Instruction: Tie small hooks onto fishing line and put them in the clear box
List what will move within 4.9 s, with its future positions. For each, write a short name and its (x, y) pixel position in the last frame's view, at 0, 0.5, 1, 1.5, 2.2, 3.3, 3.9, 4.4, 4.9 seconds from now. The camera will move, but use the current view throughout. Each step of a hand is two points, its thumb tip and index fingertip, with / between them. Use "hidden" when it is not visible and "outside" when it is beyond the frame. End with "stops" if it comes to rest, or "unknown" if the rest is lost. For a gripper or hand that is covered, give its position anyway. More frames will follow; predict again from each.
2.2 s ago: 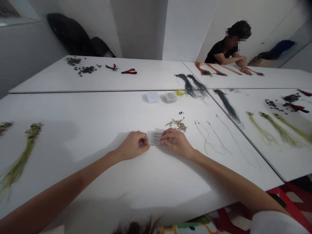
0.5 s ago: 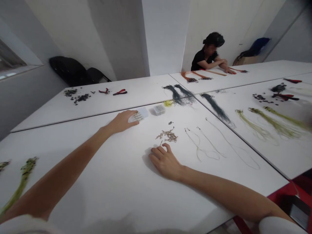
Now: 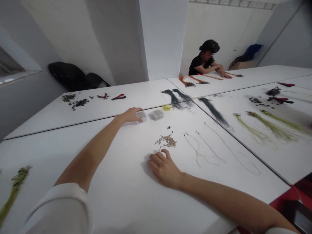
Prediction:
clear plastic box filled with tackle: (141, 115) (155, 109) (157, 113) stops
empty clear hinged box: (141, 117) (141, 116) (140, 115) (140, 116) (146, 133) (146, 149) (140, 116) (137, 116) (148, 140)
small metal swivel: hidden hidden hidden hidden hidden (214, 212) (175, 171) (170, 162) (170, 162)
left hand: (142, 121)/(143, 111) (156, 114)/(155, 105) (148, 121)/(147, 110) (146, 119)/(145, 111) (153, 142)/(153, 124) (149, 158)/(151, 141) (144, 121)/(141, 112) (142, 119)/(138, 110) (154, 150)/(156, 131)
right hand: (155, 166)/(151, 167) (154, 166)/(151, 166) (154, 166)/(151, 166) (154, 167)/(150, 166) (160, 152)/(158, 145) (184, 160)/(184, 164) (180, 170)/(174, 171) (164, 122)/(161, 121) (161, 133)/(155, 131)

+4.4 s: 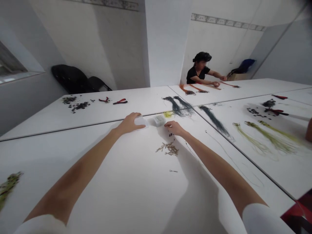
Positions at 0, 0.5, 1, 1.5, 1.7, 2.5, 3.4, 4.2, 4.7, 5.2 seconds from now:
empty clear hinged box: (140, 122) (152, 147) (155, 160) (156, 160) (156, 161) (151, 170) (156, 165) (137, 167) stops
left hand: (145, 126)/(141, 116) (158, 159)/(160, 138) (163, 175)/(168, 147) (160, 170)/(163, 146) (160, 175)/(162, 148) (146, 173)/(155, 152) (152, 172)/(160, 169) (141, 233)/(150, 224) (158, 227)/(164, 223) (171, 224)/(179, 222)
right hand: (166, 129)/(163, 128) (166, 141)/(159, 139) (164, 169)/(158, 152) (158, 177)/(160, 155) (158, 181)/(160, 157) (158, 185)/(155, 162) (164, 170)/(158, 168) (169, 172)/(167, 172) (169, 182)/(165, 185) (209, 157)/(206, 156)

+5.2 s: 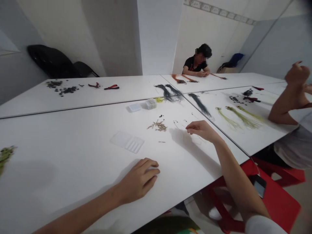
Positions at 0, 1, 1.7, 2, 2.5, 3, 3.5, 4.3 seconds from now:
single fishing line with hook: (195, 133) (195, 133) (193, 131) (193, 130) (194, 129) (191, 131) stops
left hand: (154, 176)/(161, 175) (165, 156)/(170, 151) (164, 156)/(170, 152) stops
right hand: (189, 130)/(187, 130) (179, 138)/(175, 138) (190, 126)/(189, 121) (186, 127)/(184, 123) (189, 119)/(187, 116) (193, 115)/(192, 116) (185, 117)/(185, 118) (181, 117)/(180, 118)

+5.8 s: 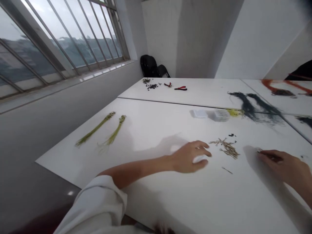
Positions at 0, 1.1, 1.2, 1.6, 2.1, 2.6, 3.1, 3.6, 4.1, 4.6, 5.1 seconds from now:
single fishing line with hook: hidden hidden hidden hidden (285, 150) (290, 153) outside outside outside (309, 169) hidden
left hand: (208, 164)/(213, 160) (193, 119)/(191, 117) (192, 112)/(191, 112) (192, 113)/(191, 114) (190, 113)/(190, 113) (189, 113)/(189, 114) stops
right hand: (259, 156)/(262, 155) (265, 149)/(259, 149) (266, 146)/(259, 146) (267, 144)/(261, 145) (275, 138)/(272, 141) (281, 140)/(279, 144) outside unknown

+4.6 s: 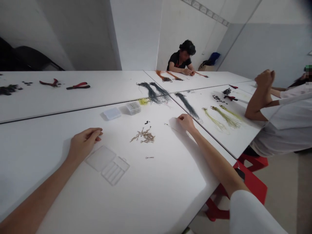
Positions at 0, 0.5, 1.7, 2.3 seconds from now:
single fishing line with hook: (178, 132) (178, 132) (187, 129) (187, 129)
right hand: (179, 119)/(178, 120) (171, 125)/(170, 128) (186, 121)/(186, 123) (184, 121)/(185, 121)

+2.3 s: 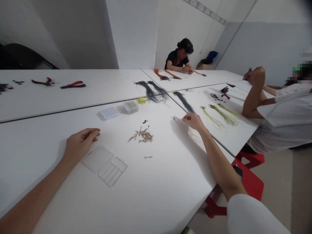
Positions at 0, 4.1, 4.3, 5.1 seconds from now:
bundle of yellow-green fishing lines: (211, 118) hidden hidden (218, 111)

